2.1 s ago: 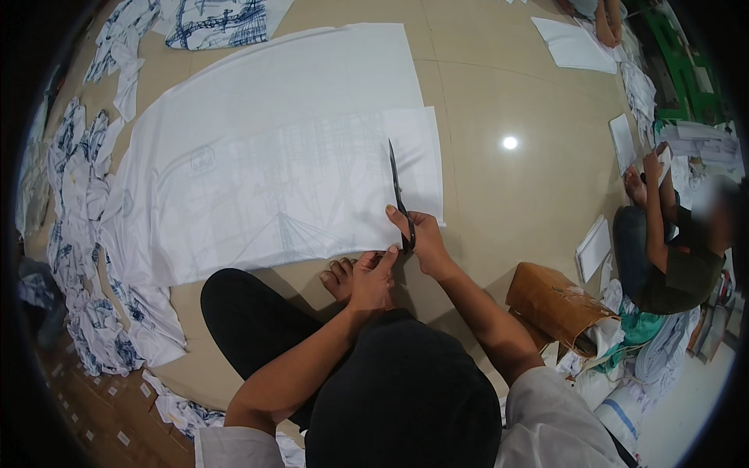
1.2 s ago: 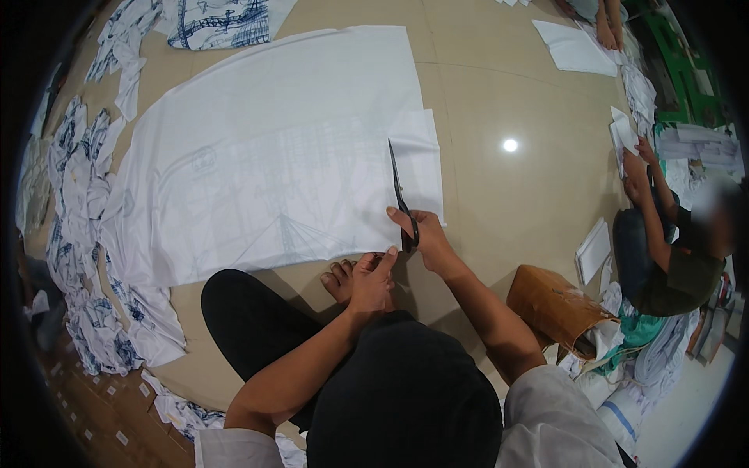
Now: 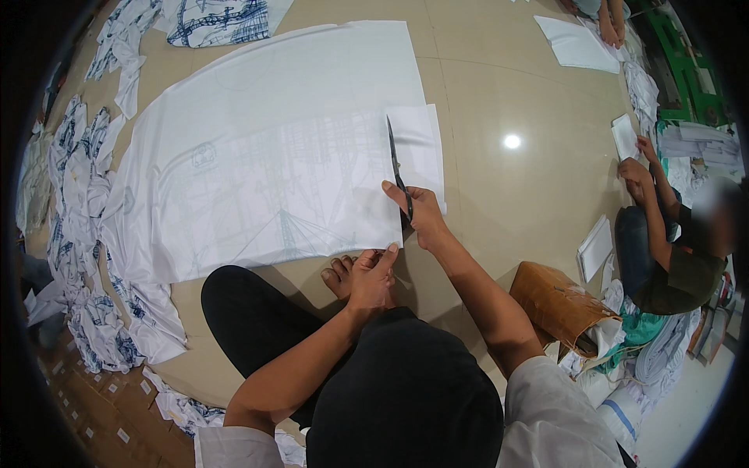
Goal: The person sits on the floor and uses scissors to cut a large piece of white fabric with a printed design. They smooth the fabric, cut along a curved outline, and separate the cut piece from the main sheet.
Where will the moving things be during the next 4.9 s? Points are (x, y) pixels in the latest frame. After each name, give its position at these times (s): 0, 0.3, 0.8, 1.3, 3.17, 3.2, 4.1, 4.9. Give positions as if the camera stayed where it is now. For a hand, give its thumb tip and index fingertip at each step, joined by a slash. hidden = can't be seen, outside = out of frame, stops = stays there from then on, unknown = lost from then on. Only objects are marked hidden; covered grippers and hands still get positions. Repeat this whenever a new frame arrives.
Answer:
black scissors: (398, 174) (398, 174) (394, 163) (390, 153) (414, 114) (413, 112) (407, 72) (425, 33)
large white fabric with faint print: (282, 160) (283, 159) (281, 159) (280, 161) (258, 142) (257, 142) (260, 136) (253, 141)
left hand: (393, 246)/(394, 250) (393, 245)/(394, 251) (394, 244)/(393, 252) (393, 243)/(393, 254) (406, 215)/(407, 194) (407, 216)/(409, 196) (408, 227)/(426, 205) (426, 249)/(444, 236)
right hand: (386, 184)/(389, 203) (386, 184)/(392, 205) (382, 172)/(392, 194) (382, 161)/(398, 186) (386, 144)/(396, 166) (384, 141)/(394, 163) (372, 99)/(379, 124) (387, 66)/(396, 89)

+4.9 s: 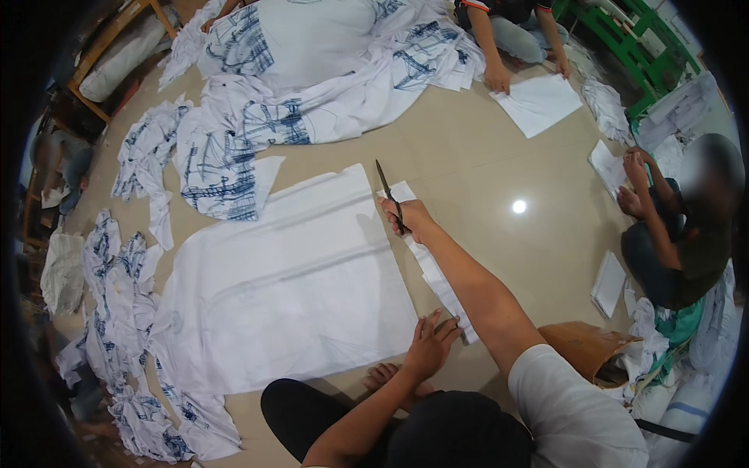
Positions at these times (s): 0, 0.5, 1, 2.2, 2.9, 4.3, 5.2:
black scissors: (390, 198) (481, 354) (513, 324) (492, 268) stops
large white fabric with faint print: (287, 287) (289, 295) (289, 295) (344, 277) (330, 251) (326, 271) (325, 262)
narrow white fabric strip: (432, 269) (462, 318) (499, 362) stops
left hand: (448, 344)/(460, 329) (379, 302)/(363, 277) (444, 299)/(421, 272) (221, 252)/(217, 254) (221, 195)/(216, 191) (213, 335)/(195, 333) (208, 271)/(197, 268)
right hand: (378, 199)/(390, 217) (481, 369)/(493, 363) (508, 337)/(517, 344) (455, 189)/(473, 181) (460, 150)/(468, 152) (482, 212)/(491, 207) (477, 200)/(485, 202)

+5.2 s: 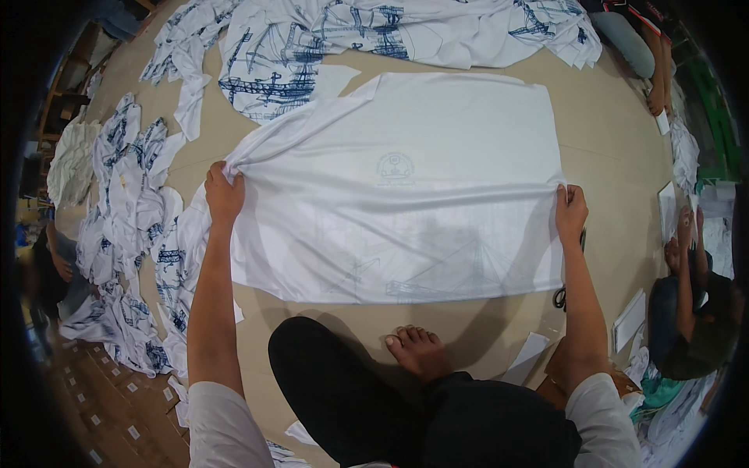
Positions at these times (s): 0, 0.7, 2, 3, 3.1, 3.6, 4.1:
large white fabric with faint print: (389, 193) (392, 193) (382, 189) (404, 184) (404, 183) (403, 183) (418, 185)
left hand: (237, 169)/(224, 163) (246, 135)/(241, 127) (280, 205)/(265, 180) (325, 212)/(316, 179) (325, 212)/(317, 178) (304, 194)/(291, 164) (343, 190)/(330, 159)
right hand: (561, 185)/(566, 190) (551, 131)/(556, 136) (535, 183)/(547, 162) (552, 190)/(562, 197) (552, 187)/(559, 195) (552, 183)/(557, 189) (580, 183)/(583, 182)

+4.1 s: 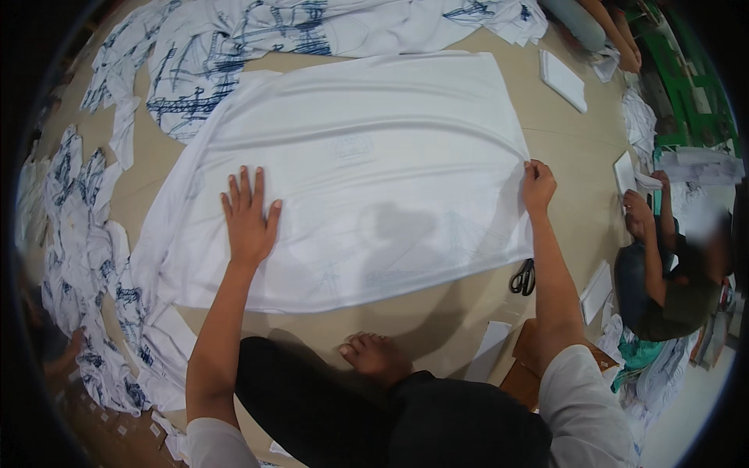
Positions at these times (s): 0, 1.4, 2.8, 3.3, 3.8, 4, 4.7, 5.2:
large white fabric with faint print: (353, 185) (338, 190) (371, 184) (371, 184) (368, 187) (368, 187) (359, 183) (354, 184)
right hand: (529, 164)/(532, 162) (533, 157)/(536, 160) (532, 190)/(540, 180) (480, 190)/(497, 164) (501, 237)/(519, 215) (508, 238)/(526, 221) (482, 98)/(489, 80) (476, 99)/(489, 83)

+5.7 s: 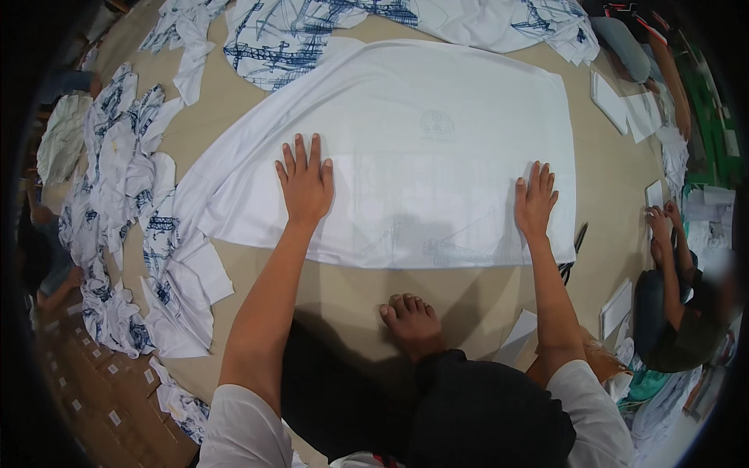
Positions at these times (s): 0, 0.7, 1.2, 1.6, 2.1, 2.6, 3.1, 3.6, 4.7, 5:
left hand: (327, 162)/(315, 136) (318, 170)/(300, 146) (280, 142)/(273, 142) (279, 144)/(272, 141) (330, 154)/(328, 127) (347, 125)/(347, 98) (347, 121)/(344, 94) (367, 145)/(364, 115) unknown
right hand: (519, 180)/(539, 164) (525, 179)/(546, 164) (562, 185)/(578, 178) stops

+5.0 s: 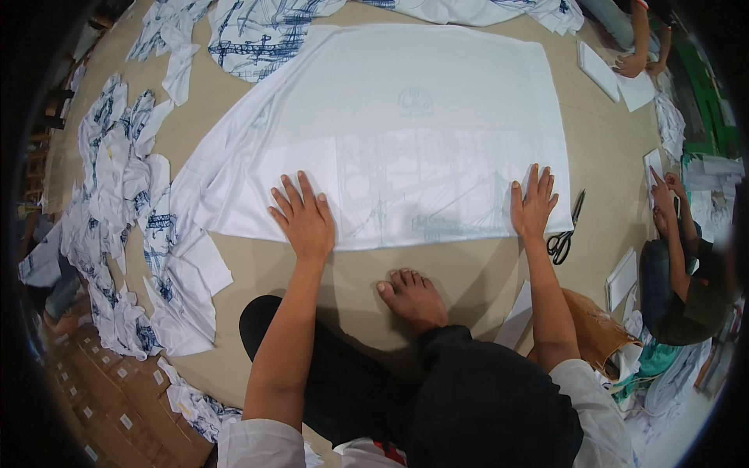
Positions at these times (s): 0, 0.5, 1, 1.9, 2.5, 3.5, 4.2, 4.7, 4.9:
black scissors: (570, 229) (568, 225) (563, 234) (359, 285) (354, 277) (354, 272) (352, 263) (349, 255) (349, 254)
large white fabric with faint print: (393, 139) (393, 139) (383, 140) (375, 142) (365, 149) stops
left hand: (318, 195)/(299, 173) (347, 205)/(325, 178) (320, 221)/(311, 230) (344, 239)/(327, 239) stops
right hand: (516, 183)/(538, 166) (556, 245)/(564, 238) (560, 235)/(557, 236) (356, 300)/(357, 315) (347, 291)/(351, 304) (346, 287)/(352, 300) (346, 276)/(351, 291) (344, 268)/(350, 283) (343, 268)/(350, 283)

